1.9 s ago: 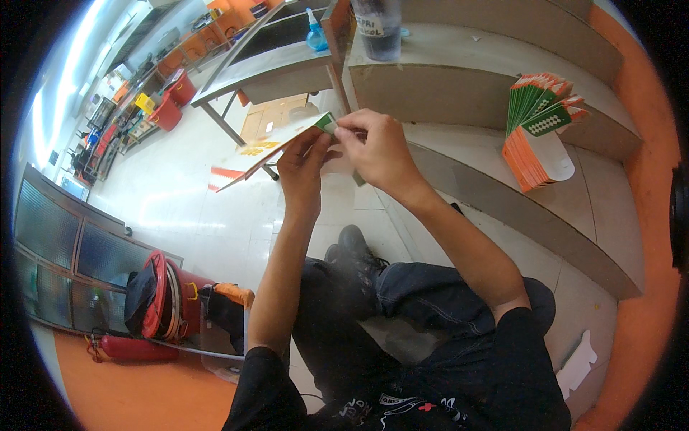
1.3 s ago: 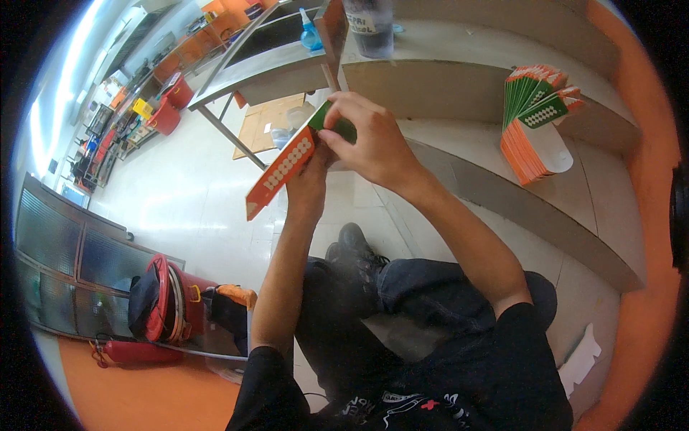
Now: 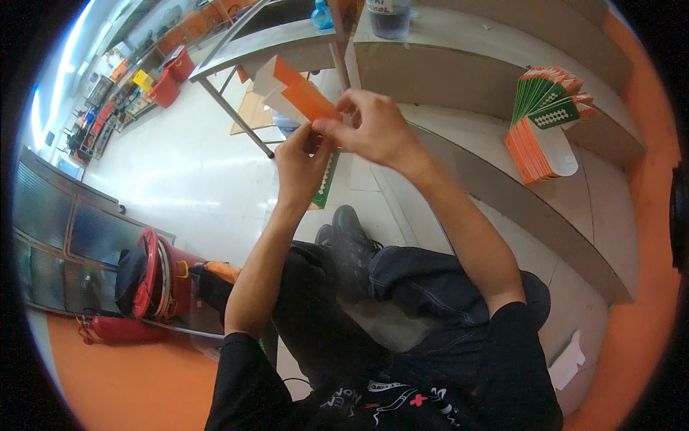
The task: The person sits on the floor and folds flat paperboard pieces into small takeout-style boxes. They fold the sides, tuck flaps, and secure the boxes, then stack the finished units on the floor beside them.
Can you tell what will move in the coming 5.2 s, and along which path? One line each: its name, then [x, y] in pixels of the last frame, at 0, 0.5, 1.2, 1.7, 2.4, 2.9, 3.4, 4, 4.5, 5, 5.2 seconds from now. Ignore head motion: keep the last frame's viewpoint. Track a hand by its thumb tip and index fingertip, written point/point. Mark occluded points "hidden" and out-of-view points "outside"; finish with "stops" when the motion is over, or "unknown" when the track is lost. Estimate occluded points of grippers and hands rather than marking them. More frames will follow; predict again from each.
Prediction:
orange and green paperboard takeout box: [307, 108] [307, 131] [311, 130] [310, 136] [307, 115] [303, 109] [312, 136] [295, 144] [260, 162] [264, 194] [248, 205]
left hand: [333, 140]/[328, 125] [330, 139]/[327, 121] [320, 127]/[323, 119] [327, 130]/[324, 118] [319, 129]/[319, 121] [311, 129]/[309, 129] [305, 129]/[313, 122] [298, 148]/[300, 145] [258, 200]/[262, 196] [267, 223]/[269, 219] [262, 221]/[267, 209]
right hand: [327, 119]/[342, 110] [333, 123]/[337, 113] [330, 123]/[331, 104] [328, 119]/[333, 108] [327, 122]/[331, 112] [320, 129]/[325, 120] [333, 114]/[338, 107] [316, 133]/[324, 122] [272, 218]/[275, 205] [278, 226]/[279, 215] [280, 211]/[279, 194]

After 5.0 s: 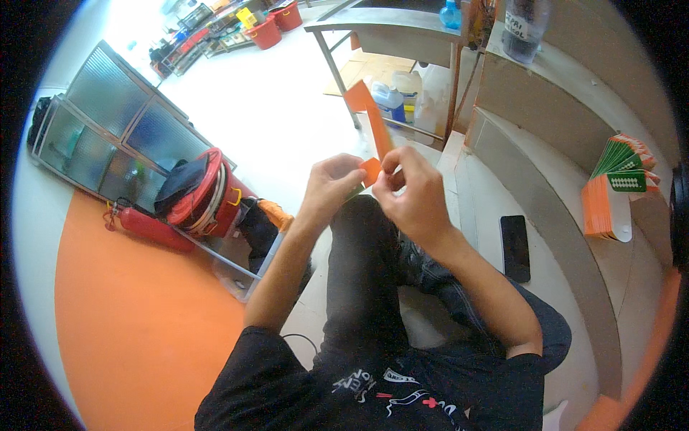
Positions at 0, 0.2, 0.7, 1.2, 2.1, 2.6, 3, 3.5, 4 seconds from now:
orange and green paperboard takeout box: [375, 145] [358, 149] [368, 148] [371, 146] [379, 142] [384, 142] [377, 140] [370, 165] [380, 178]
left hand: [363, 174]/[365, 172] [365, 168]/[370, 161] [378, 163]/[382, 160] [386, 160]/[390, 158] [390, 158]/[388, 149] [396, 159]/[403, 153] [397, 147]/[400, 140] [330, 117]/[309, 96] [347, 127]/[337, 111]
right hand: [381, 177]/[388, 167] [389, 164]/[395, 149] [392, 160]/[398, 148] [396, 158]/[401, 147] [398, 156]/[399, 151] [407, 155]/[418, 130] [397, 160]/[410, 123] [403, 161]/[409, 126] [420, 135]/[423, 112]

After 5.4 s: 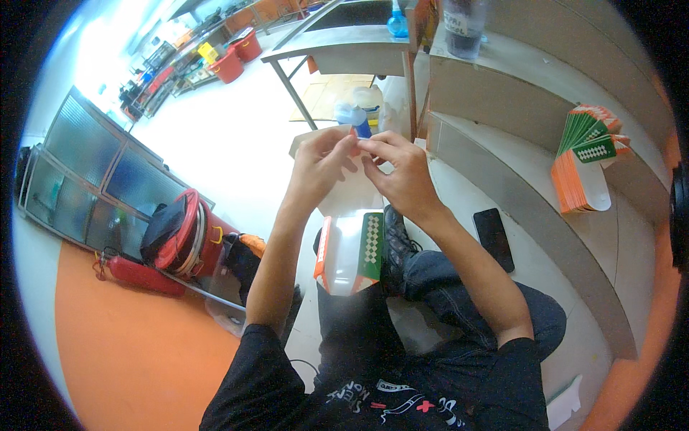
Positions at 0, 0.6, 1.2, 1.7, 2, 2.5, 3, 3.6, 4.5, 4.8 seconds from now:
orange and green paperboard takeout box: [350, 210] [354, 204] [359, 203] [360, 202] [362, 199] [359, 195] [343, 196] [354, 183] [415, 111] [396, 126]
left hand: [353, 136]/[355, 141] [344, 148]/[341, 141] [356, 159]/[353, 154] [357, 159]/[354, 152] [357, 157]/[352, 155] [352, 157]/[344, 143] [335, 156]/[332, 144] [317, 139]/[311, 119] [363, 130]/[357, 134] [370, 188]/[348, 172]
right hand: [363, 157]/[358, 145] [365, 150]/[368, 143] [368, 145]/[368, 144] [364, 148]/[367, 146] [364, 144]/[367, 143] [361, 148]/[365, 145] [355, 157]/[355, 150] [369, 149]/[382, 116] [398, 139]/[410, 131] [399, 147]/[412, 129]

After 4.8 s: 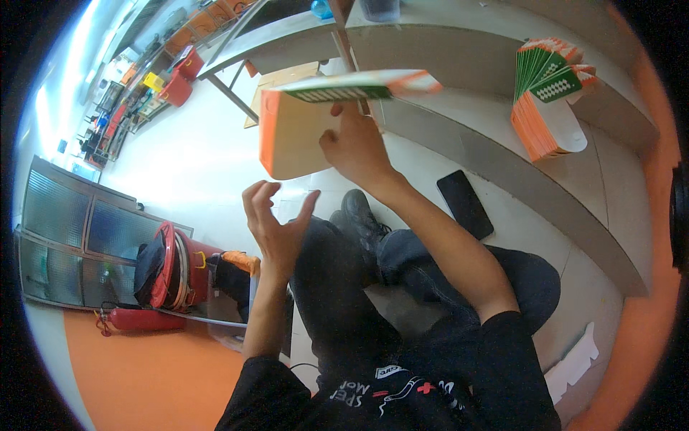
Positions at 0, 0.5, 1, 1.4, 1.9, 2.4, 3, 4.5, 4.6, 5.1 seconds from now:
orange and green paperboard takeout box: [323, 113] [288, 110] [300, 149] [317, 161] [306, 149] [258, 179] [257, 185] [266, 176] [265, 177] [260, 183]
left hand: [310, 186]/[280, 177] [296, 188]/[295, 178] [294, 187]/[291, 195] [306, 177]/[312, 183] [305, 167]/[312, 171] [291, 197]/[297, 190] [292, 200]/[295, 195] [300, 199]/[298, 189] [299, 198]/[297, 188] [291, 195]/[288, 181]
right hand: [332, 134]/[341, 112] [304, 143]/[317, 122] [310, 156]/[318, 141] [323, 154]/[329, 139] [314, 151]/[318, 140] [295, 185]/[300, 174] [297, 189]/[299, 178] [299, 197]/[300, 187] [298, 196]/[299, 188] [294, 200]/[299, 192]

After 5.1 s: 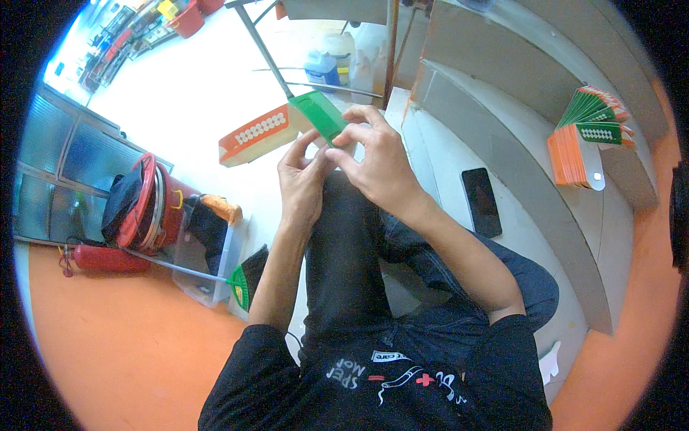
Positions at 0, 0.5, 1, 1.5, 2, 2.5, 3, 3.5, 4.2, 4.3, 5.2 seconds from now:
orange and green paperboard takeout box: [296, 121] [304, 119] [347, 82] [333, 84] [380, 109] [324, 213] [339, 284] [405, 330] [651, 203] [647, 203] [618, 207]
left hand: [328, 144]/[325, 128] [324, 140]/[323, 131] [319, 122]/[314, 121] [263, 36]/[273, 35] [340, 70]/[349, 96] [291, 174]/[299, 168] [296, 176]/[322, 180] [397, 217]/[398, 222] unknown
right hand: [335, 150]/[344, 143] [338, 147]/[344, 115] [378, 98]/[388, 72] [398, 66]/[388, 65] [405, 74]/[393, 89] [368, 90]/[354, 121] [350, 182]/[361, 191] [439, 258]/[456, 221] [627, 196]/[657, 181] [635, 196]/[661, 188] [598, 158]/[615, 150]

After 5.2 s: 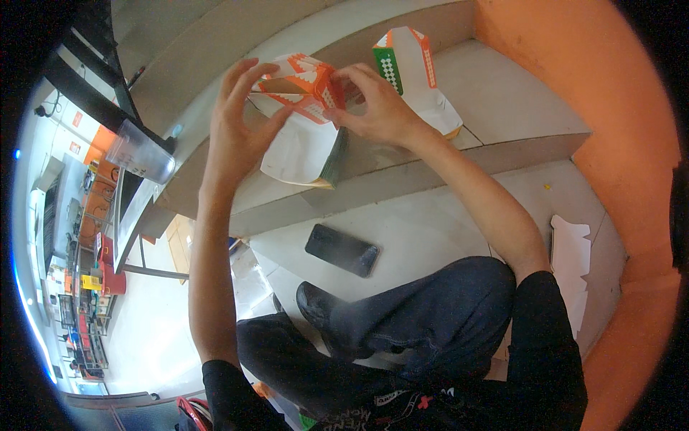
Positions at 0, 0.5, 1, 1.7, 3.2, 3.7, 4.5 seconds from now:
stack of nested takeout boxes: [305, 121] [305, 121] [305, 121] [306, 118] [309, 140] [302, 154] [316, 167]
left hand: [286, 103]/[276, 77] [295, 118]/[291, 106] [281, 153]/[287, 137] [295, 170]/[316, 145] [282, 86]/[285, 83] [248, 69]/[272, 81] [284, 77]/[285, 75]
right hand: [327, 115]/[334, 77] [328, 113]/[332, 73] [322, 102]/[337, 71] [319, 99]/[341, 74] [317, 80]/[322, 73] [302, 74]/[307, 66] [339, 28]/[330, 39]

